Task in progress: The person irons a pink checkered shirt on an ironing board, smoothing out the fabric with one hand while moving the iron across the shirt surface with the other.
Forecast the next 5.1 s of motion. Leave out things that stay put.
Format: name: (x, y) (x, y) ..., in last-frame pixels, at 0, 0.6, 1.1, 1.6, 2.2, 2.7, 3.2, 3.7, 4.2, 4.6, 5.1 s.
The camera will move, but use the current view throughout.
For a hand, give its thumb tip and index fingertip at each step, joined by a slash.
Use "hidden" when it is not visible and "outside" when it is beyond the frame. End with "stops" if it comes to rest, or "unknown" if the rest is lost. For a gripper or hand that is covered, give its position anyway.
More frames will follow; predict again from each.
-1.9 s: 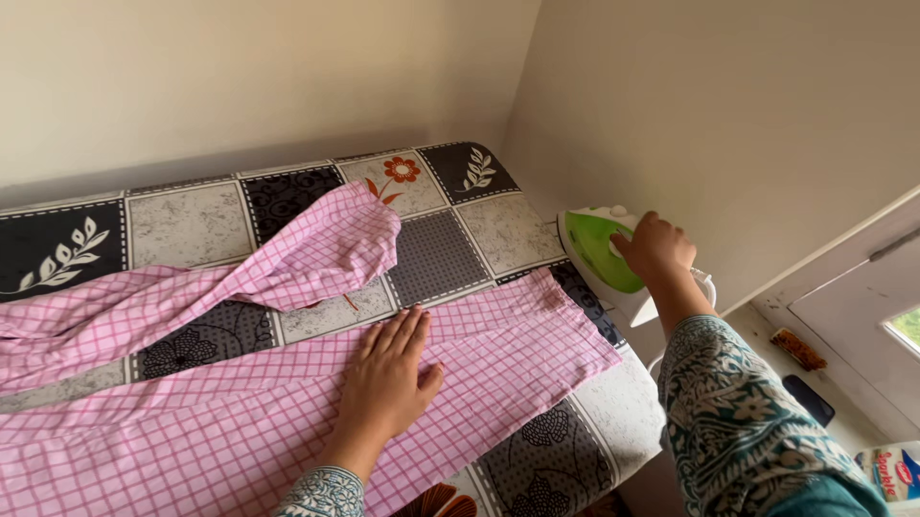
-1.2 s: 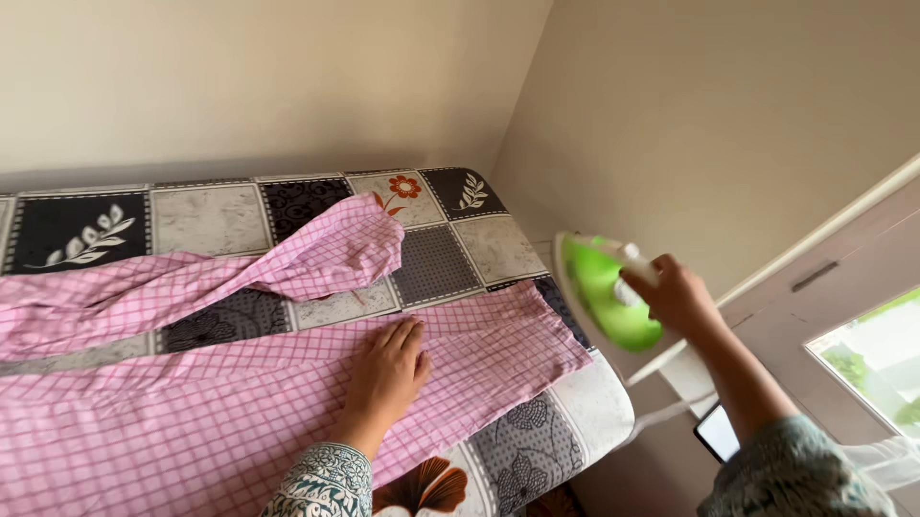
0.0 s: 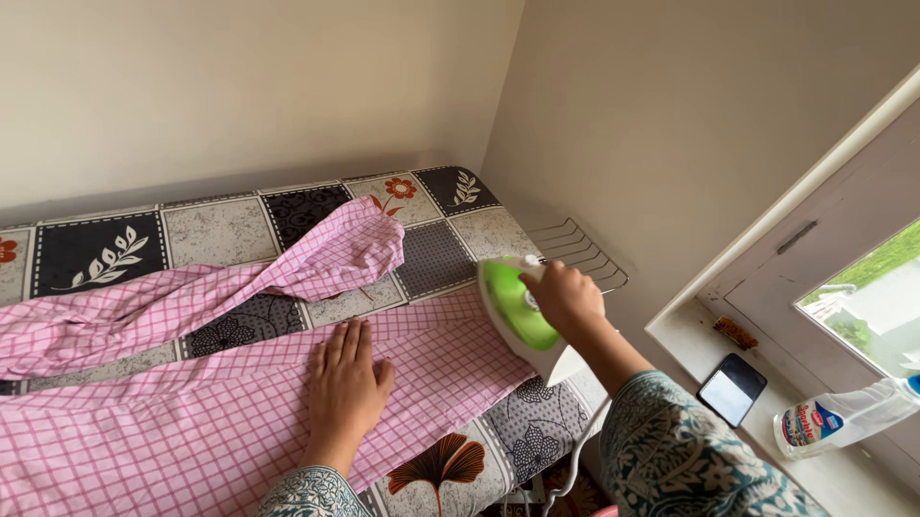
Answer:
green and white steam iron: (529, 313) (564, 331) (574, 357) (541, 309) (528, 302) (495, 324) (441, 337) (412, 340) (488, 316) (539, 297) (499, 311)
left hand: (387, 361)/(366, 322) (382, 366)/(362, 328) (377, 371)/(359, 330) (382, 364)/(362, 325) (383, 362)/(362, 325) (385, 363)/(363, 326) (362, 356)/(339, 319) (372, 358)/(356, 321) (384, 362)/(363, 323) (316, 374)/(304, 334) (188, 409)/(172, 365)
right hand: (520, 275)/(552, 281) (557, 296)/(588, 306) (569, 313)/(598, 332) (534, 263)/(560, 288) (519, 254)/(544, 291) (485, 274)/(510, 302) (427, 287)/(452, 325) (395, 295)/(431, 318) (479, 270)/(508, 291) (529, 261)/(557, 274) (484, 280)/(509, 286)

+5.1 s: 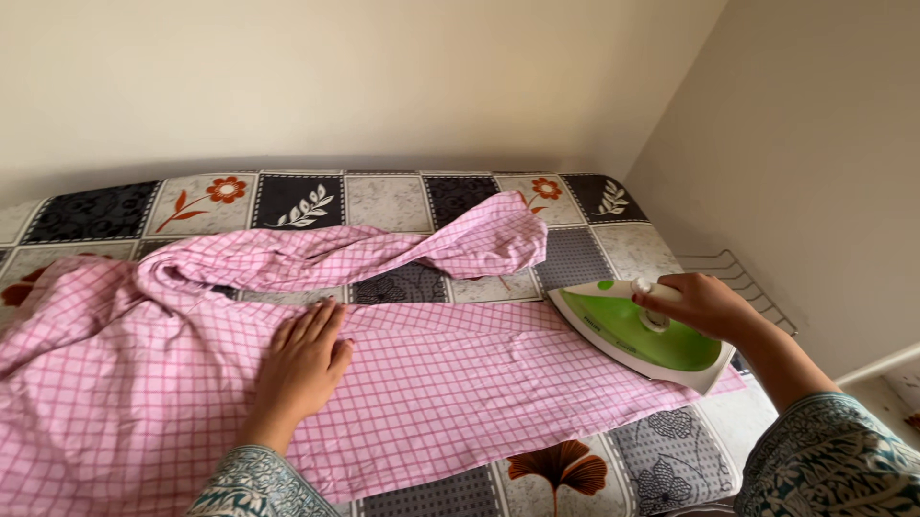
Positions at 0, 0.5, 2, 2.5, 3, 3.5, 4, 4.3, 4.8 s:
green and white steam iron: (647, 332) (582, 333) (433, 318) (375, 317) (336, 314) (289, 315) (325, 321) (420, 328) (509, 342)
pink checkered garment: (345, 353) (345, 353) (306, 346) (288, 346) (274, 352) (245, 370) (238, 377) (238, 377) (234, 394)
left hand: (348, 348)/(342, 308) (329, 332)/(323, 301) (221, 305)/(222, 309) (194, 299)/(199, 301) (176, 281)/(180, 277) (104, 291)/(145, 268) (98, 394)/(137, 363) (138, 420)/(177, 384) outside/(171, 496)
right hand: (638, 295)/(661, 309) (568, 307)/(591, 314) (411, 301)/(442, 297) (347, 299)/(381, 292) (302, 300)/(340, 292) (249, 293)/(298, 287) (282, 305)/(333, 293) (387, 311)/(424, 302) (483, 314)/(512, 313)

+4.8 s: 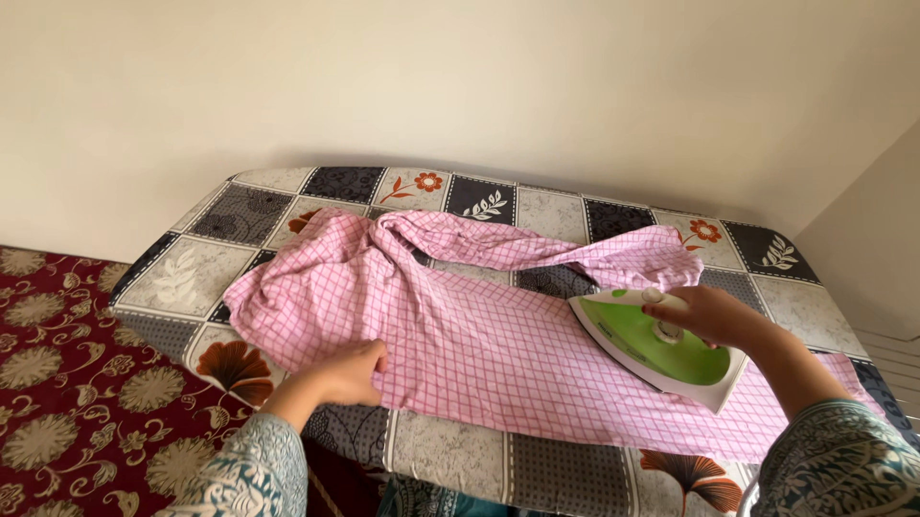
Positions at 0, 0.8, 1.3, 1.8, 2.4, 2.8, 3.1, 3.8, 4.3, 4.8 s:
green and white steam iron: (661, 345) (632, 345) (591, 344) (517, 343) (506, 352) (589, 343) (622, 345) (560, 352) (537, 365) (533, 349)
left hand: (370, 402)/(383, 378) (417, 406)/(450, 389) (375, 395)/(396, 373) (354, 397)/(376, 377) (370, 392)/(377, 396) (430, 384)/(439, 386) (451, 377)/(451, 379) (446, 402)/(442, 400) (450, 388)/(452, 390) (440, 416)/(440, 422)
right hand: (644, 312)/(667, 322) (614, 311)/(645, 324) (570, 308)/(603, 327) (497, 310)/(518, 327) (484, 319)/(507, 334) (572, 304)/(601, 323) (603, 301)/(639, 325) (534, 309)/(565, 326) (511, 326)/(541, 335) (509, 303)/(543, 304)

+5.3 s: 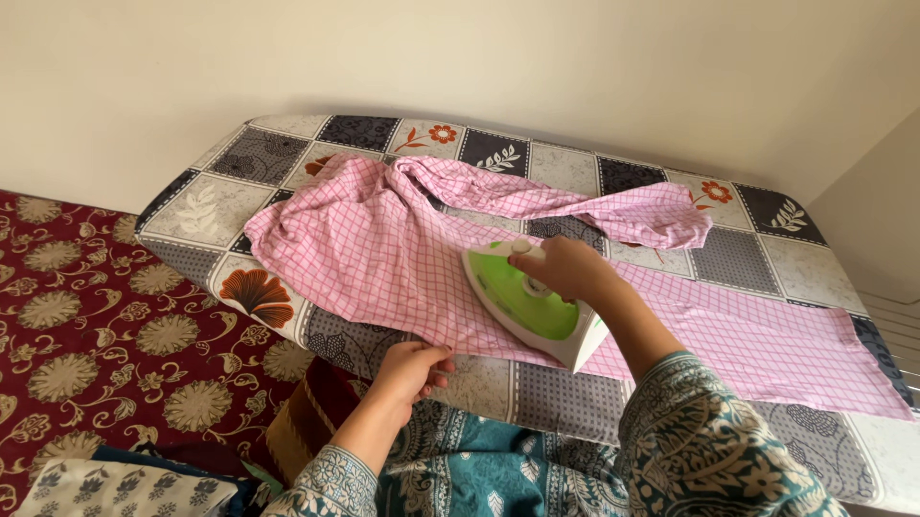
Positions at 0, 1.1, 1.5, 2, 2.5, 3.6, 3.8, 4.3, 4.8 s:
green and white steam iron: (533, 300) (504, 363) (542, 322) (553, 256) (547, 275) (530, 305) (526, 326) (533, 328) (594, 361)
left hand: (447, 350)/(449, 358) (387, 306)/(395, 317) (428, 286)/(431, 281) (479, 320)/(474, 278) (477, 312)/(470, 276) (454, 309)/(454, 276) (451, 309)/(453, 275) (458, 310)/(458, 276) (460, 310)/(461, 276)
right hand: (508, 259)/(538, 272) (477, 338)/(511, 336) (523, 306)/(546, 294) (534, 231)/(562, 232) (536, 237)/(537, 274) (509, 337)/(525, 291) (498, 359)/(520, 309) (501, 341)/(527, 305) (556, 373)/(594, 343)

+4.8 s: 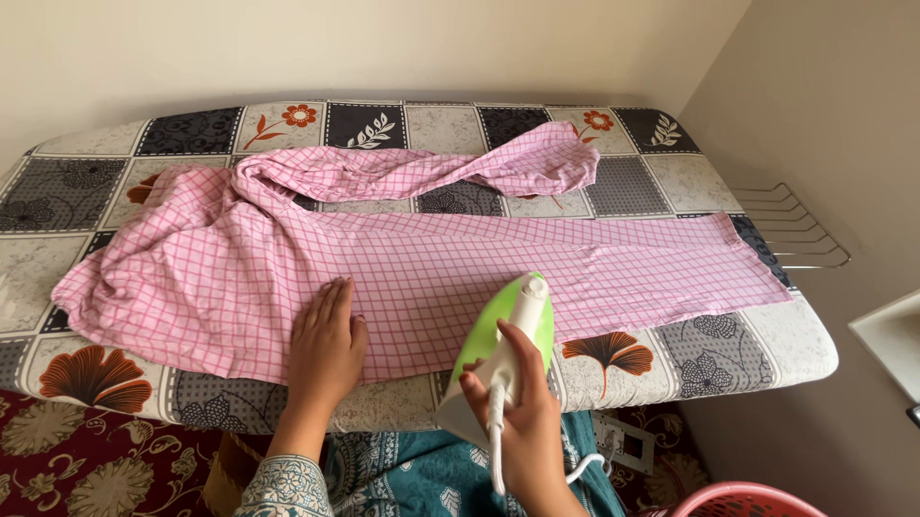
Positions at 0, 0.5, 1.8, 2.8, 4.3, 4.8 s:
green and white steam iron: (503, 352) (430, 357) (586, 340) (478, 342) (518, 284) (643, 286)
left hand: (358, 322)/(349, 283) (349, 312)/(344, 279) (419, 313)/(402, 274) (367, 295)/(370, 265) (397, 296)/(385, 268) (426, 276)/(415, 246)
right hand: (465, 380)/(499, 330) (394, 406)/(409, 342) (561, 347)/(598, 304) (445, 374)/(468, 317) (494, 290)/(515, 246) (632, 282)/(661, 247)

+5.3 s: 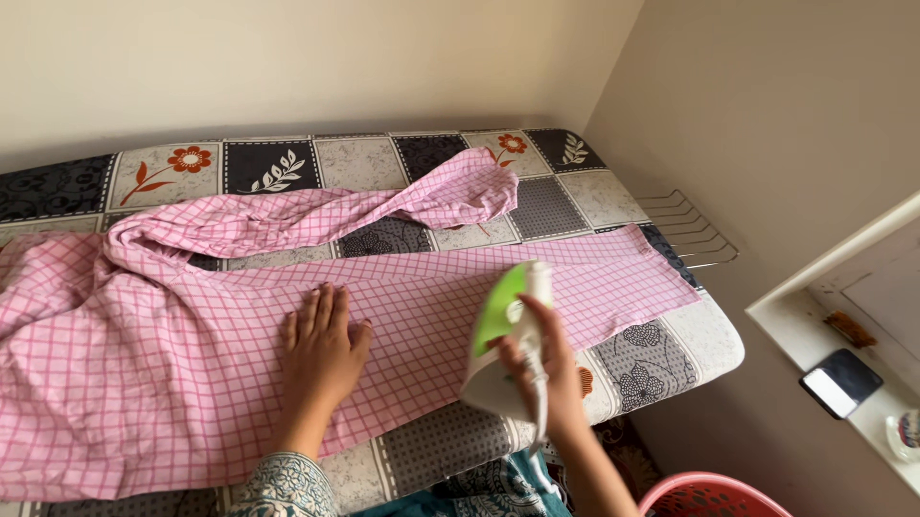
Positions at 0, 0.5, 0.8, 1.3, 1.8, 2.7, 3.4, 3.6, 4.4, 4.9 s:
green and white steam iron: (512, 336) (414, 360) (475, 336) (623, 311) (686, 311) (617, 338) (719, 302) (717, 303) (718, 311) (688, 282)
left hand: (363, 325)/(342, 288) (361, 327)/(339, 290) (361, 328)/(340, 290) (399, 311)/(376, 278) (464, 298)/(448, 263) (475, 322)/(479, 299) (565, 368)/(562, 346) (582, 357)/(586, 342) (623, 326)/(624, 337) (610, 346)/(617, 350)
right hand: (503, 343)/(522, 299) (388, 383)/(417, 333) (451, 338)/(480, 303) (604, 298)/(625, 275) (687, 313)/(694, 281) (629, 363)/(621, 319) (748, 315)/(750, 265) (753, 315)/(749, 268) (757, 320)/(748, 274) (723, 286)/(714, 245)

